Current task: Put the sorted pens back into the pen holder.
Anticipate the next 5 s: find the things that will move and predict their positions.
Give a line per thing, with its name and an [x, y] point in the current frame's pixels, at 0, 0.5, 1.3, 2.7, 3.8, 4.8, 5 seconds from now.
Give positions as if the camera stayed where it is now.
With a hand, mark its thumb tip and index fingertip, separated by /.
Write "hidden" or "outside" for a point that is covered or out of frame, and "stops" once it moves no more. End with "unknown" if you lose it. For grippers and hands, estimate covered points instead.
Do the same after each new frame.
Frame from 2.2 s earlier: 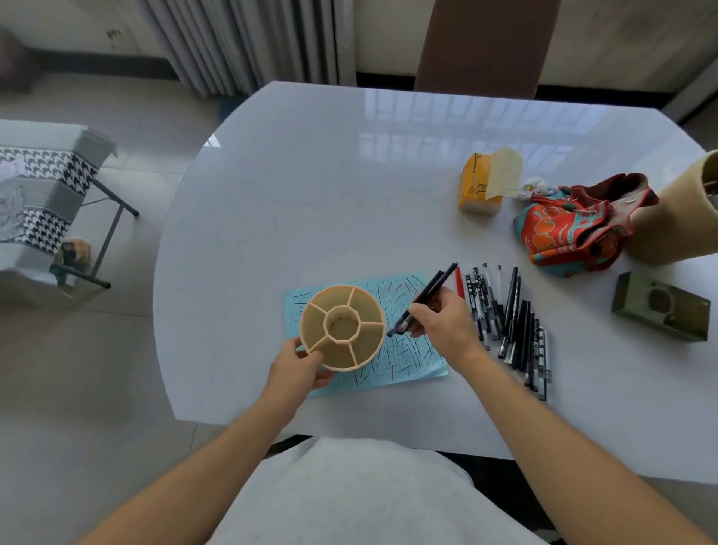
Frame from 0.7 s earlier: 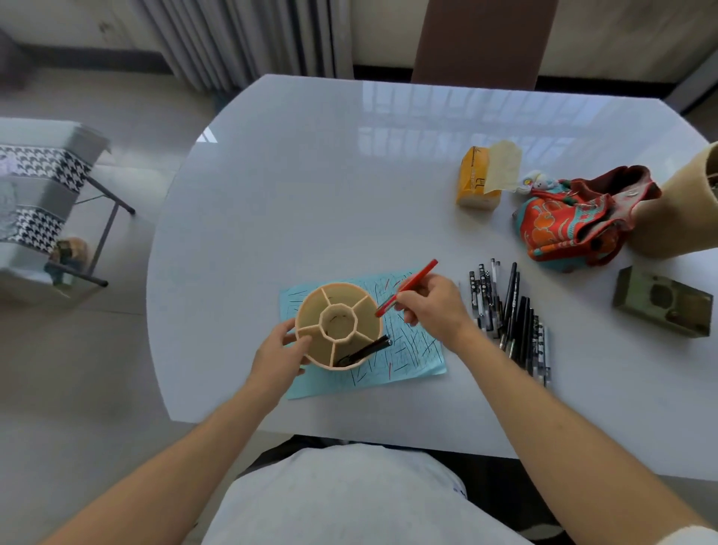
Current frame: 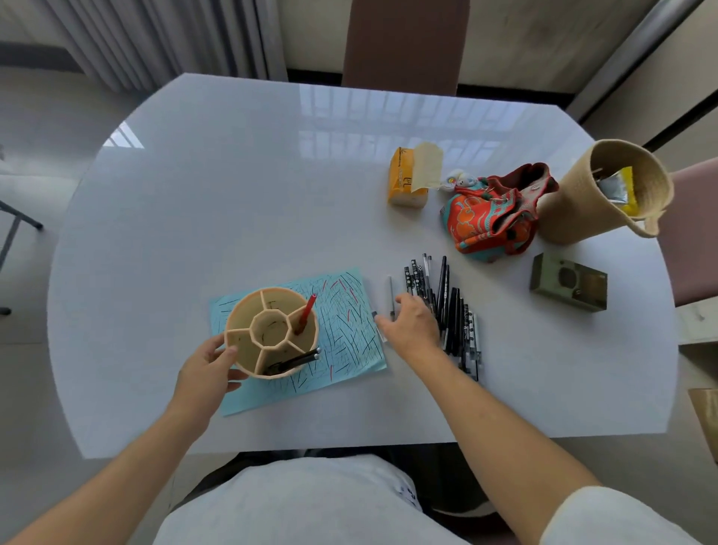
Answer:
pair of grey pens: [392, 299] [385, 303] [353, 285] [285, 373] stops
bunch of black-and-white patterned pens: [416, 281] [416, 281] [416, 281] [415, 281] [305, 259] [307, 339] [307, 339]
pair of clear pens with black caps: [429, 278] [429, 278] [429, 278] [429, 278] [429, 278] [431, 268] [411, 271]
left hand: [232, 344]/[236, 333] [232, 345]/[236, 335] [230, 333]/[238, 327] [228, 331]/[236, 330] [219, 330]/[223, 324] [235, 361]/[234, 352] [231, 349]/[236, 341]
right hand: [380, 313]/[397, 306] [395, 319]/[397, 318] [346, 275]/[333, 276] [411, 309]/[420, 292] [302, 250]/[292, 247] [422, 293]/[433, 279] [409, 299]/[423, 287]

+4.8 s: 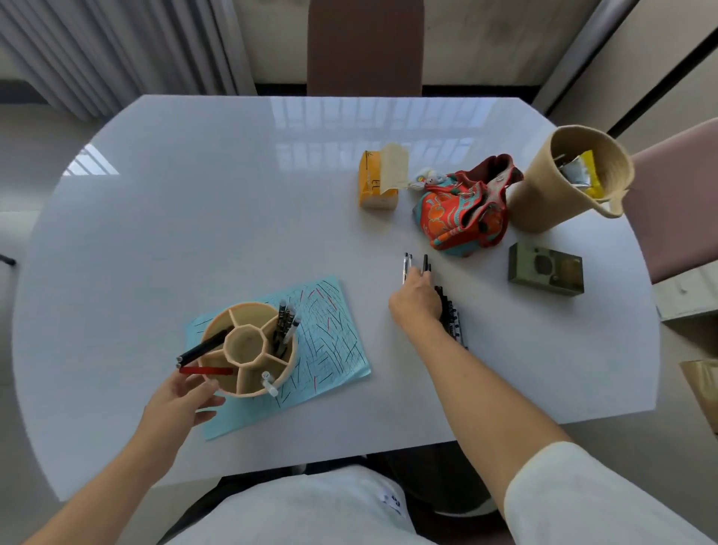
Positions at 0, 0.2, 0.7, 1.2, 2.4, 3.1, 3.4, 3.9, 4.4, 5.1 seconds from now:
pair of clear pens with black caps: [406, 267] [387, 273] [283, 280] [264, 315] stops
large bunch of black pens: [445, 311] [445, 311] [445, 311] [445, 311] [452, 323] [432, 314] [407, 293] [259, 318] [253, 343] [253, 343]
pair of black pens: hidden hidden hidden hidden hidden hidden hidden [421, 322] [421, 322] [404, 305]
left hand: [213, 382]/[212, 373] [207, 370]/[212, 361] [204, 349]/[213, 347] [201, 347]/[209, 344] [201, 342]/[213, 343] [199, 340]/[211, 344] [200, 339]/[212, 344] [197, 340]/[210, 342] [201, 343]/[211, 346] [185, 357]/[197, 350]
right hand: [402, 294]/[412, 279] [389, 301]/[402, 288] [279, 284]/[278, 284] [375, 294]/[374, 291] [447, 307]/[452, 325] [425, 320]/[434, 325] [395, 288]/[408, 303] [229, 325]/[238, 322] [320, 306]/[322, 318] [403, 312]/[410, 321]

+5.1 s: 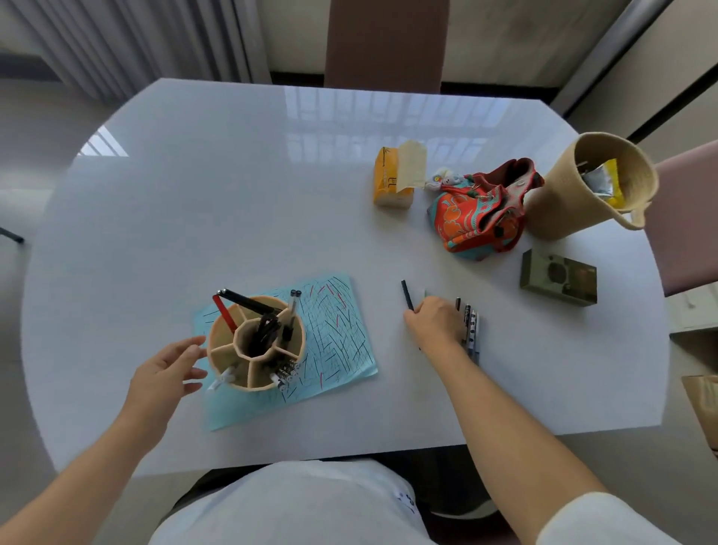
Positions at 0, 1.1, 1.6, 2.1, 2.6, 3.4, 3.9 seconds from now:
pair of black pens: [413, 306] [365, 270] [281, 301] [277, 308] stops
pair of black-and-white patterned pens: [470, 330] [470, 330] [470, 330] [473, 332] [465, 331] [385, 312] [270, 362]
left hand: [193, 348]/[205, 341] [206, 331]/[217, 330] [216, 335]/[221, 332] [217, 324]/[223, 323] [217, 319]/[222, 321] [214, 328]/[222, 331] [218, 361]/[216, 352]
right hand: [412, 313]/[418, 323] [339, 249]/[353, 272] [259, 300]/[274, 292] [472, 341]/[472, 342] [464, 337]/[466, 341] [383, 314]/[385, 311] [281, 361]/[290, 347]

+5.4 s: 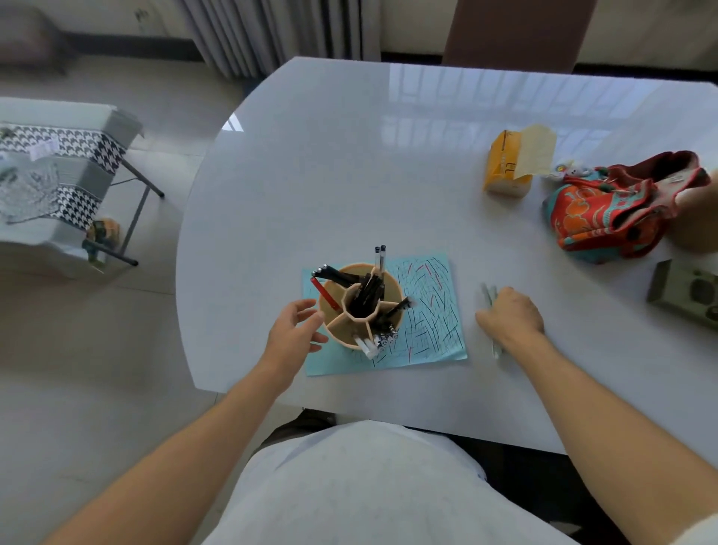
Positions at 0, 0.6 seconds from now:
pair of white pens: [492, 317] [424, 359]
left hand: [317, 312]/[316, 304] [348, 338]/[332, 321]
right hand: [489, 314]/[500, 308] [422, 350]/[421, 348]

